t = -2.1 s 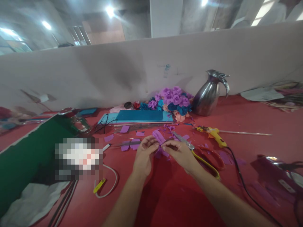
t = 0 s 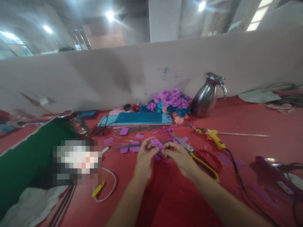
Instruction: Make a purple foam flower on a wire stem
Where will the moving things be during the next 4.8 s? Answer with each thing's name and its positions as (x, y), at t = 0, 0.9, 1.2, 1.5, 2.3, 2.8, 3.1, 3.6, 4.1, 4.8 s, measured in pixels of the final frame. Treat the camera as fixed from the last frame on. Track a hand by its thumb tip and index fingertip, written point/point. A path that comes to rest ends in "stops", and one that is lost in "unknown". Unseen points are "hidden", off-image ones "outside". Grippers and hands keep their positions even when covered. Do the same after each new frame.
purple foam flower on wire stem: (157, 144) (159, 145) (158, 145) (157, 144) (157, 144) (162, 141) (162, 141) (161, 142) (161, 144) (165, 145)
left hand: (160, 148)/(154, 138) (160, 147)/(153, 136) (159, 146)/(152, 136) (160, 147)/(153, 136) (160, 147)/(153, 135) (163, 149)/(161, 144) (163, 149)/(164, 145) (163, 149)/(164, 147) (160, 148)/(160, 146) (162, 148)/(164, 148)
right hand: (162, 151)/(162, 151) (162, 150)/(163, 150) (163, 151)/(162, 150) (163, 151)/(161, 147) (162, 152)/(157, 152) (162, 147)/(161, 149) (162, 147)/(161, 151) (162, 149)/(163, 152) (166, 145)/(166, 143) (168, 145)/(167, 145)

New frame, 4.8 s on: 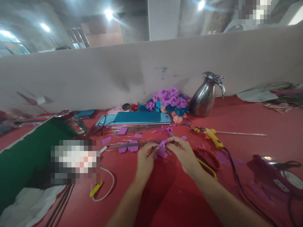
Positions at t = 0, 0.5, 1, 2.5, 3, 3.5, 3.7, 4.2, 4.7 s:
left hand: (160, 148)/(162, 147) (160, 147)/(161, 149) (159, 147)/(160, 149) (160, 149)/(160, 153) (160, 149)/(162, 149) (160, 148)/(160, 148) (159, 147)/(160, 147) (160, 148)/(163, 152) (163, 151)/(165, 153)

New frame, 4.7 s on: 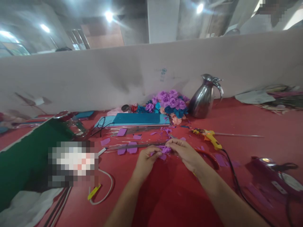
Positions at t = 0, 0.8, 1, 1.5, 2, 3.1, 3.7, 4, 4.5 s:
purple foam flower on wire stem: (165, 150) (162, 146) (163, 145) (162, 145) (162, 146) (164, 149) (163, 146) (162, 146) (160, 144)
left hand: (162, 152)/(164, 155) (160, 151)/(161, 150) (161, 150)/(162, 149) (160, 149)/(161, 150) (161, 150)/(163, 150) (161, 150)/(162, 152) (160, 149)/(161, 151) (160, 149)/(160, 150) (157, 147)/(158, 148)
right hand: (166, 144)/(167, 148) (165, 146)/(166, 148) (166, 146)/(169, 146) (164, 147)/(164, 149) (171, 143)/(169, 142) (167, 147)/(165, 148) (166, 144)/(166, 150) (164, 148)/(166, 153) (168, 147)/(168, 150)

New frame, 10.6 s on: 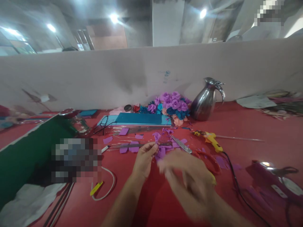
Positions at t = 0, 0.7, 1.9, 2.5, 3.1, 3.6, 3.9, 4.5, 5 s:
purple foam flower on wire stem: (157, 137) (155, 139) (159, 143) (159, 143) (158, 143) (157, 145) (157, 145) (157, 145) (161, 146)
right hand: (162, 158)/(156, 157) (157, 149)/(156, 145) (159, 150)/(159, 153) (160, 151)/(158, 152) (160, 151)/(158, 152) (159, 151)/(156, 151) (159, 151)/(156, 152) (161, 149)/(161, 150) (164, 147)/(165, 153)

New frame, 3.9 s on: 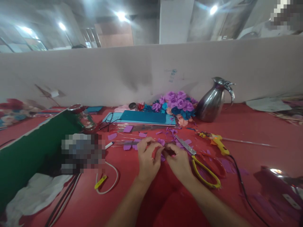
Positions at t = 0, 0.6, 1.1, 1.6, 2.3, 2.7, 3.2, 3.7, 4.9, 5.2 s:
purple foam flower on wire stem: (161, 143) (161, 143) (165, 145) (167, 146) (168, 146) (168, 148) (166, 152) (165, 154) (166, 146) (166, 146)
left hand: (159, 147)/(161, 147) (165, 148)/(166, 145) (166, 149)/(166, 146) (168, 151)/(169, 146) (167, 151)/(170, 147) (166, 150)/(169, 146) (162, 148)/(169, 148) (161, 149)/(168, 151) (165, 148)/(168, 147) (165, 148)/(168, 148)
right hand: (163, 150)/(160, 150) (166, 148)/(165, 149) (168, 146)/(169, 152) (170, 145)/(170, 150) (173, 145)/(173, 152) (175, 143)/(175, 151) (171, 149)/(170, 150) (169, 153)/(167, 153) (170, 146)/(167, 146) (170, 146)/(170, 148)

